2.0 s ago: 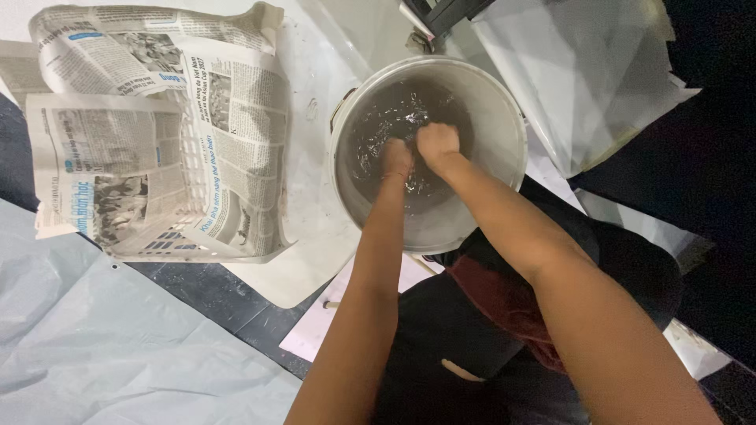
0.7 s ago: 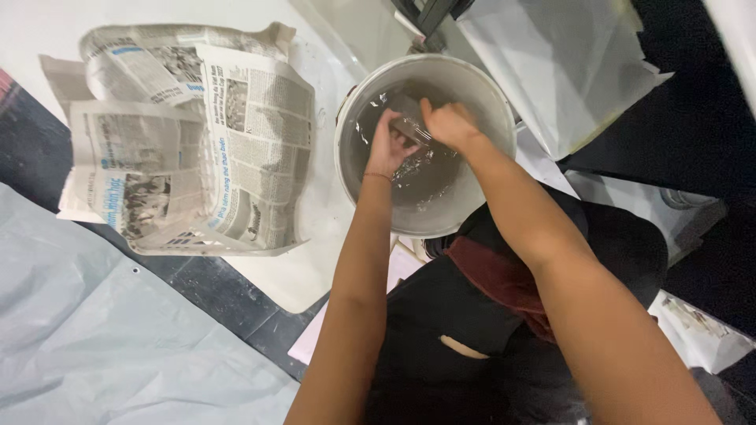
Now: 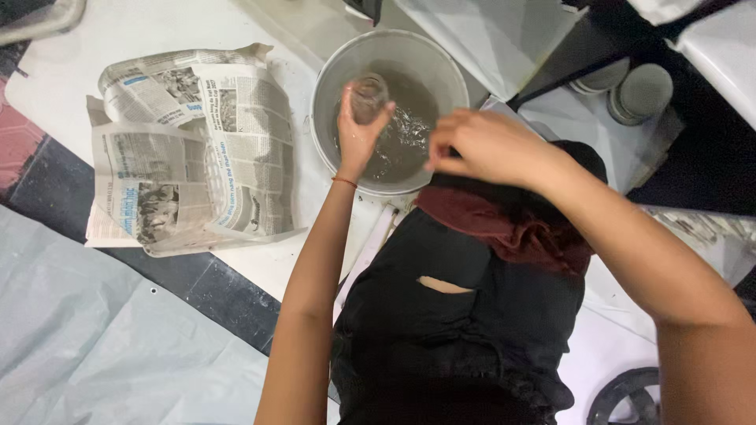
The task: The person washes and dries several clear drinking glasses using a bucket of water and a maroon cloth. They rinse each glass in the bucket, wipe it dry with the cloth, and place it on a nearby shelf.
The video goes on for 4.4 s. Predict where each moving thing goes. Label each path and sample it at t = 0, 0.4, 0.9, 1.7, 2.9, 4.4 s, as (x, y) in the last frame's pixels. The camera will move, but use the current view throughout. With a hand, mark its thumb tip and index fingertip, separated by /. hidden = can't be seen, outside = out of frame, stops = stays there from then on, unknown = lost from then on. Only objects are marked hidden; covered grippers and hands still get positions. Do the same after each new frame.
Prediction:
clear patterned drinking glass: (369, 99) (379, 116) (407, 172) hidden hidden (423, 119)
maroon cloth: (508, 227) (496, 223) (435, 150) (422, 132) (404, 111) (417, 108)
left hand: (392, 104)/(358, 77) (349, 100)/(385, 91) (376, 118)/(412, 105) (383, 125)/(409, 104) (391, 103)/(394, 87) (398, 123)/(404, 118)
right hand: (431, 174)/(448, 165) (488, 225)/(498, 216) (476, 120)/(464, 126) (484, 139)/(479, 86) (422, 111)/(413, 109) (413, 131)/(436, 101)

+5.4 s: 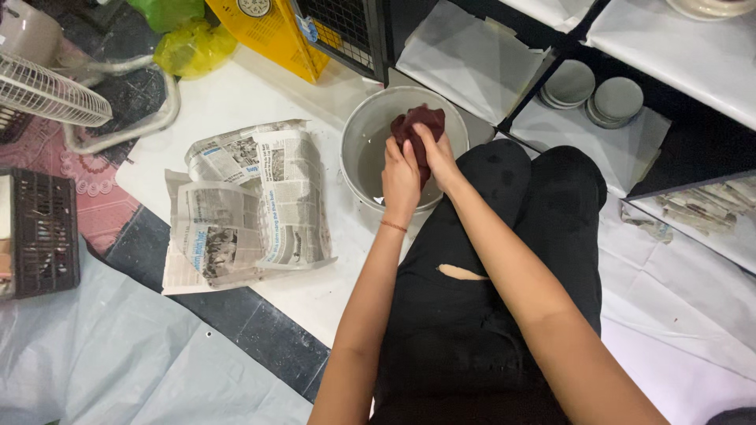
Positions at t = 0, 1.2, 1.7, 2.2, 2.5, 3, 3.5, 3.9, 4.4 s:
clear patterned drinking glass: hidden (405, 142) (394, 146) (383, 150) (342, 151) (349, 150) (344, 146) (338, 141) (344, 146)
maroon cloth: (418, 132) (417, 135) (431, 134) (460, 127) (428, 126) (382, 168) (398, 154) (389, 151) (385, 149)
left hand: (409, 142)/(398, 136) (436, 166)/(389, 113) (426, 171)/(413, 126) (393, 171)/(385, 135) (346, 152)/(358, 134) (342, 151)/(368, 134) (342, 150)/(368, 131) (341, 140)/(361, 120) (357, 146)/(360, 125)
right hand: (422, 125)/(414, 121) (415, 133)/(409, 120) (432, 110)/(435, 112) (505, 78)/(466, 85) (439, 117)/(427, 108) (383, 181)/(385, 156) (397, 167)/(408, 145) (388, 188)/(388, 162) (387, 156)/(421, 141)

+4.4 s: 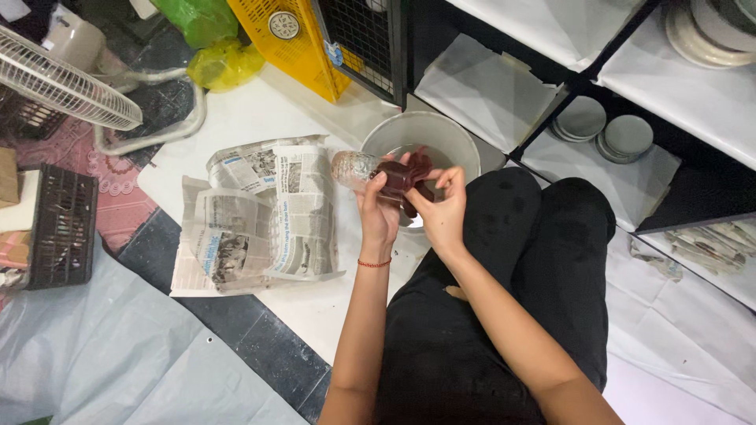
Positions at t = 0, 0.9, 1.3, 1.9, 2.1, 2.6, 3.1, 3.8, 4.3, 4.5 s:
clear patterned drinking glass: (369, 174) (377, 186) (376, 178) (393, 198) (396, 200) (390, 202) (388, 209) (394, 198) (375, 215) (377, 207)
maroon cloth: (405, 179) (392, 196) (378, 179) (385, 196) (389, 198) (387, 201) (389, 209) (395, 198) (373, 214) (374, 206)
left hand: (380, 175)/(384, 156) (350, 167)/(374, 159) (372, 165)/(390, 163) (359, 169)/(363, 166) (368, 175)/(362, 167) (367, 171)/(369, 167) (365, 193)/(358, 183) (362, 168)/(361, 160) (342, 177)/(347, 166) (339, 173)/(342, 168)
right hand: (406, 187)/(440, 175) (410, 214)/(409, 196) (395, 219)/(374, 184) (424, 213)/(403, 195) (417, 216)/(403, 185) (417, 228)/(407, 189) (406, 208)/(395, 214) (430, 221)/(409, 196) (410, 247)/(391, 221) (386, 241)/(388, 194)

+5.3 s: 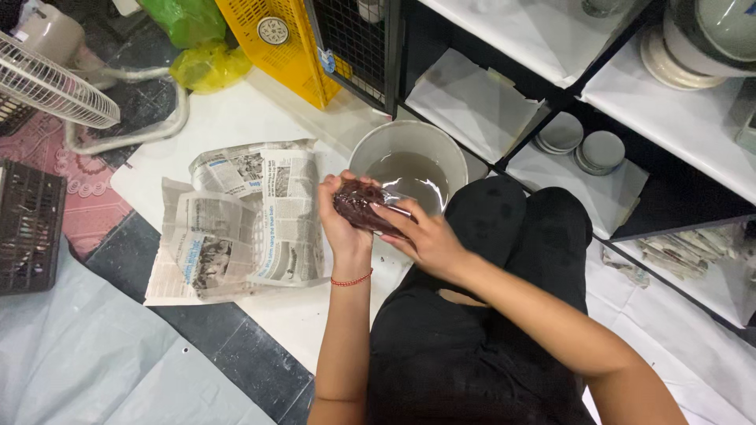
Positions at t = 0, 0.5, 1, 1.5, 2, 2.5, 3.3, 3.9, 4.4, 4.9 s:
clear patterned drinking glass: (372, 208) (392, 197) (374, 192) (416, 193) (407, 193) (455, 167) (482, 107) (528, 11) (506, 11) (506, 11)
maroon cloth: (369, 207) (400, 203) (430, 211) (452, 202) (439, 200) (473, 182) (520, 161) (493, 99) (479, 150) (522, 292)
left hand: (335, 179)/(337, 181) (387, 173)/(400, 171) (353, 177)/(357, 160) (413, 183)/(416, 161) (406, 179)/(412, 168) (469, 210)/(436, 143) (464, 118)/(478, 78) outside/(539, 1) (516, 65)/(502, 43) (547, 292)/(557, 275)
right hand: (382, 240)/(378, 206) (399, 238)/(400, 202) (469, 213)/(456, 235) (429, 225)/(461, 179) (437, 215)/(440, 192) (473, 191)/(481, 160) (529, 141)/(560, 111) (503, 64)/(551, 27) (495, 121)/(507, 103) (605, 244)/(601, 244)

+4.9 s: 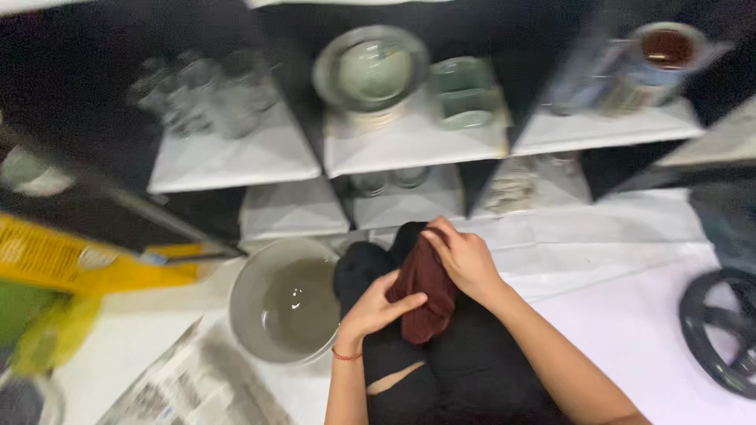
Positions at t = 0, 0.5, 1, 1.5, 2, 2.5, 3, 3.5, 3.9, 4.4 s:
maroon cloth: (425, 289) (488, 274) (544, 164) (522, 175) (468, 294) (441, 355) stops
clear slim flared glass: (587, 65) (587, 65) (598, 47) (622, 35) (536, 176) (248, 333) (263, 312) (298, 309) (298, 313) (290, 314)
left hand: (421, 301)/(424, 274) (517, 255)/(510, 258) (600, 152)/(570, 108) (577, 156)/(570, 110) (474, 256)/(478, 257) (301, 349)/(278, 326) (272, 312)/(255, 310) (303, 314)/(293, 310) (307, 310)/(296, 303) (304, 310)/(292, 308)
right hand: (427, 237)/(428, 233) (527, 262)/(522, 257) (590, 65)/(601, 46) (640, 22)/(650, 19) (584, 163)/(586, 162) (235, 337)/(249, 330) (257, 303)/(264, 294) (305, 288)/(296, 292) (305, 315)/(298, 322) (282, 302)/(285, 304)

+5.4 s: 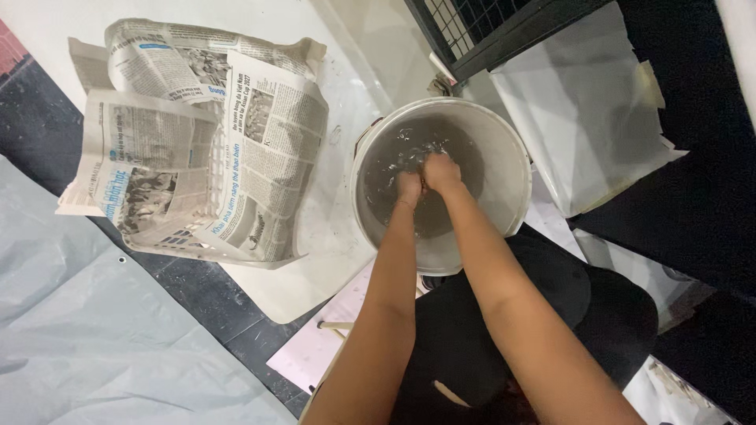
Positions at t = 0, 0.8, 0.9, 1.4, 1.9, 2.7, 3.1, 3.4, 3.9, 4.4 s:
clear slim flared glass: (421, 165) (425, 167) (424, 165) (411, 167) (418, 172) (406, 169) (411, 160) (411, 162) (429, 159) (450, 190)
left hand: (421, 162)/(428, 172) (415, 142)/(432, 141) (408, 135)/(429, 140) (391, 134)/(417, 136) (402, 142)/(421, 147) (386, 144)/(398, 147) (387, 135)/(393, 139) (419, 156)/(400, 162) (448, 164)/(437, 165) (447, 159)/(454, 162)
right hand: (427, 170)/(428, 168) (430, 166)/(426, 162) (428, 169)/(426, 171) (419, 190)/(405, 177) (414, 182)/(401, 154) (407, 155)/(413, 168) (431, 143)/(425, 158) (419, 149)/(425, 148) (427, 141)/(436, 126) (472, 194)/(466, 176)

